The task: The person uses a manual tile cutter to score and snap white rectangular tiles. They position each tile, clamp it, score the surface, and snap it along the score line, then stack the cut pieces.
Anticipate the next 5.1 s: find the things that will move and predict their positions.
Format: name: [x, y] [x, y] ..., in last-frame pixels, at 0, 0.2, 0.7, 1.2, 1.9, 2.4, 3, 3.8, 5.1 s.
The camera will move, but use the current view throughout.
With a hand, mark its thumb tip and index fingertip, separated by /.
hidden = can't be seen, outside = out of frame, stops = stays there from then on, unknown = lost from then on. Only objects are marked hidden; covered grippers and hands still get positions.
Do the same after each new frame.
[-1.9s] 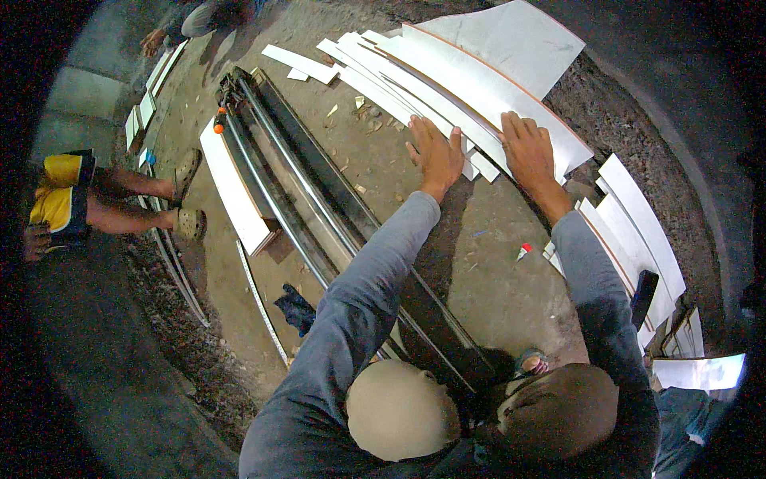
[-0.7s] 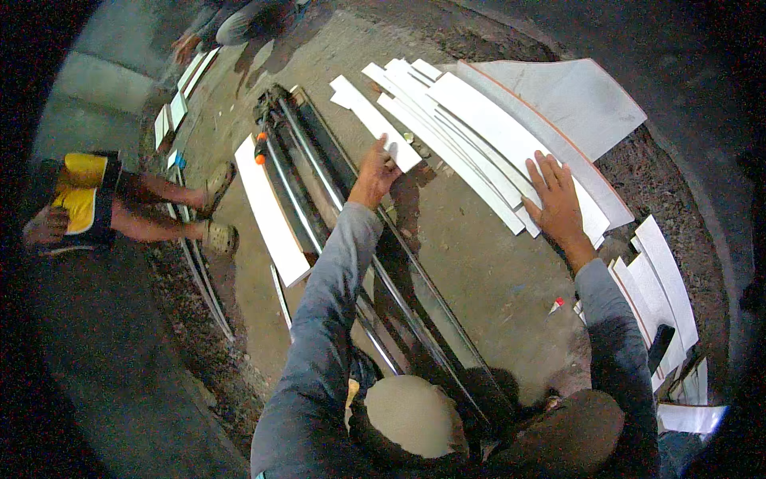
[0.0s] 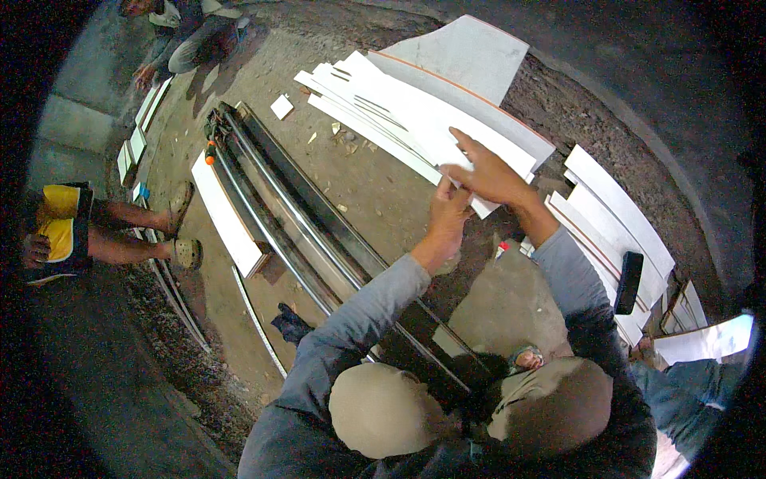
narrow white tile strip: [401, 110] [437, 106] [436, 107] [447, 125] stops
stack of white rectangular tiles: [226, 216] [226, 216] [226, 216] [226, 216] [226, 216] [226, 216] [226, 216] [233, 230] [227, 234]
left hand: [470, 183]/[468, 177] [493, 196]/[491, 180] [430, 154]/[400, 141] [438, 165]/[408, 148] [334, 467]/[382, 419] outside [260, 445]/[282, 437] [247, 317]/[254, 308] [242, 284]/[236, 285]
right hand: [448, 164]/[458, 135] [471, 160]/[482, 129] [487, 139]/[483, 122] [480, 164]/[481, 140] [560, 428]/[535, 372] outside/[488, 472] [382, 394]/[391, 371] [243, 253]/[250, 248] [229, 253]/[236, 250]

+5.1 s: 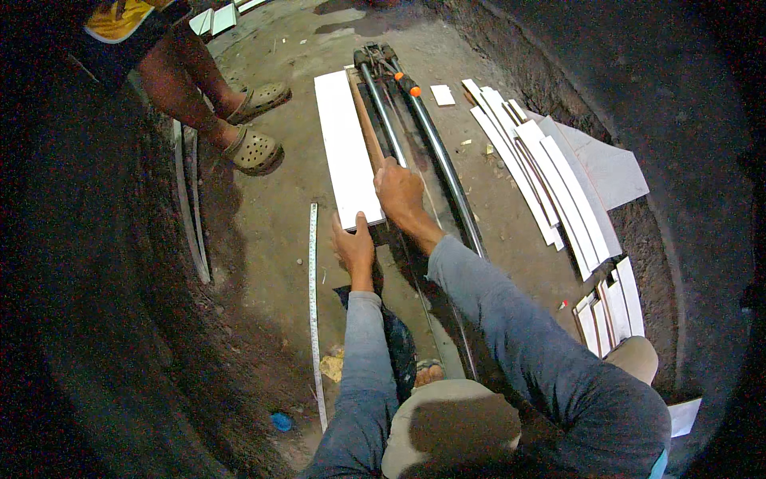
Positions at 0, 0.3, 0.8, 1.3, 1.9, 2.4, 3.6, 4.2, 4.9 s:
stack of white rectangular tiles: [348, 148] [339, 142] [342, 139] [349, 141] [341, 145] [344, 147] [351, 196] [393, 171] [365, 173]
left hand: [358, 215]/[334, 211] [360, 149]/[369, 163] [366, 147]/[364, 152] [344, 144]/[344, 140] [333, 182]/[330, 171] [338, 182]/[342, 192] [354, 257]/[355, 262] [443, 221]/[441, 230] [363, 202]/[373, 216]
right hand: [381, 170]/[390, 172] [371, 175]/[379, 176] [384, 179]/[372, 181] [373, 172]/[368, 176] [367, 189]/[378, 179] [374, 183]/[386, 186] [388, 260]/[398, 258] [454, 211]/[460, 216] [389, 210]/[405, 219]

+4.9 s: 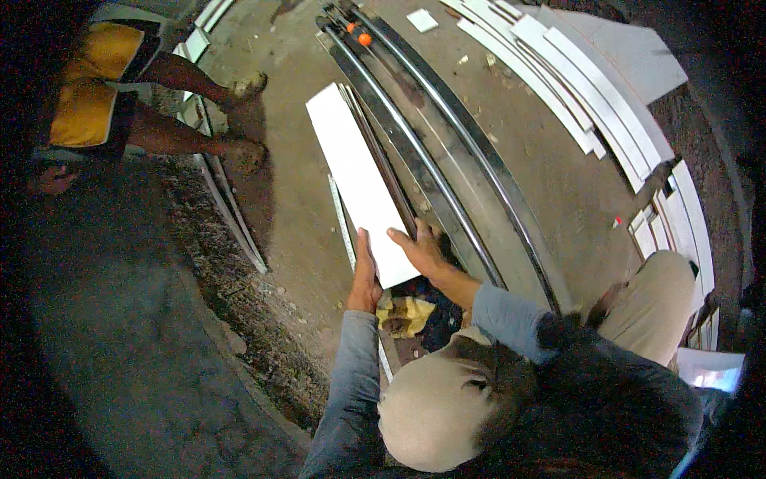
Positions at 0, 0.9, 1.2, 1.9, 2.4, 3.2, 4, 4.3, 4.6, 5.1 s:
stack of white rectangular tiles: [363, 182] [193, 83] [209, 44] [234, 26] hidden hidden hidden hidden hidden hidden
left hand: [366, 230]/[387, 228] [169, 112]/[215, 134] [188, 59]/[224, 74] [236, 25]/[260, 32] unknown
right hand: [394, 231]/[421, 219] [167, 107]/[221, 131] [188, 43]/[224, 65] [198, 14]/[271, 1] unknown

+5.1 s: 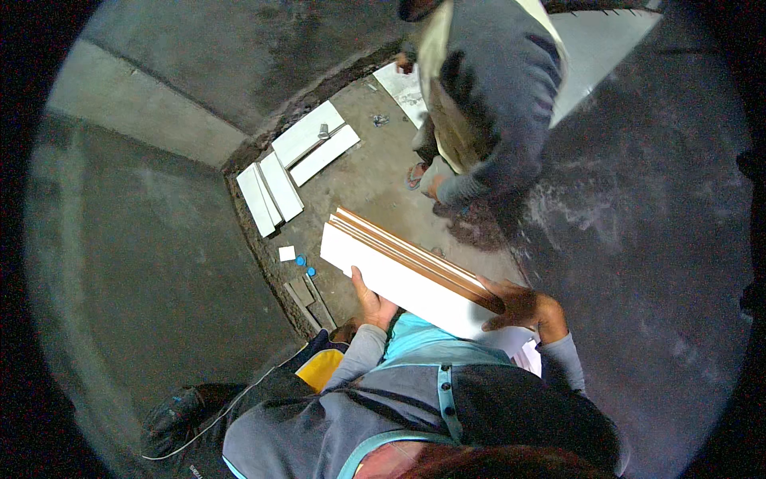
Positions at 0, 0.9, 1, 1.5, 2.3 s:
stack of white rectangular tiles: [416, 279] [271, 59] [262, 39] outside outside
left hand: [352, 265]/[378, 251] [246, 59]/[266, 59] [245, 39]/[264, 39] outside outside
right hand: [487, 329]/[481, 274] [273, 84]/[300, 63] [265, 56]/[294, 37] outside outside

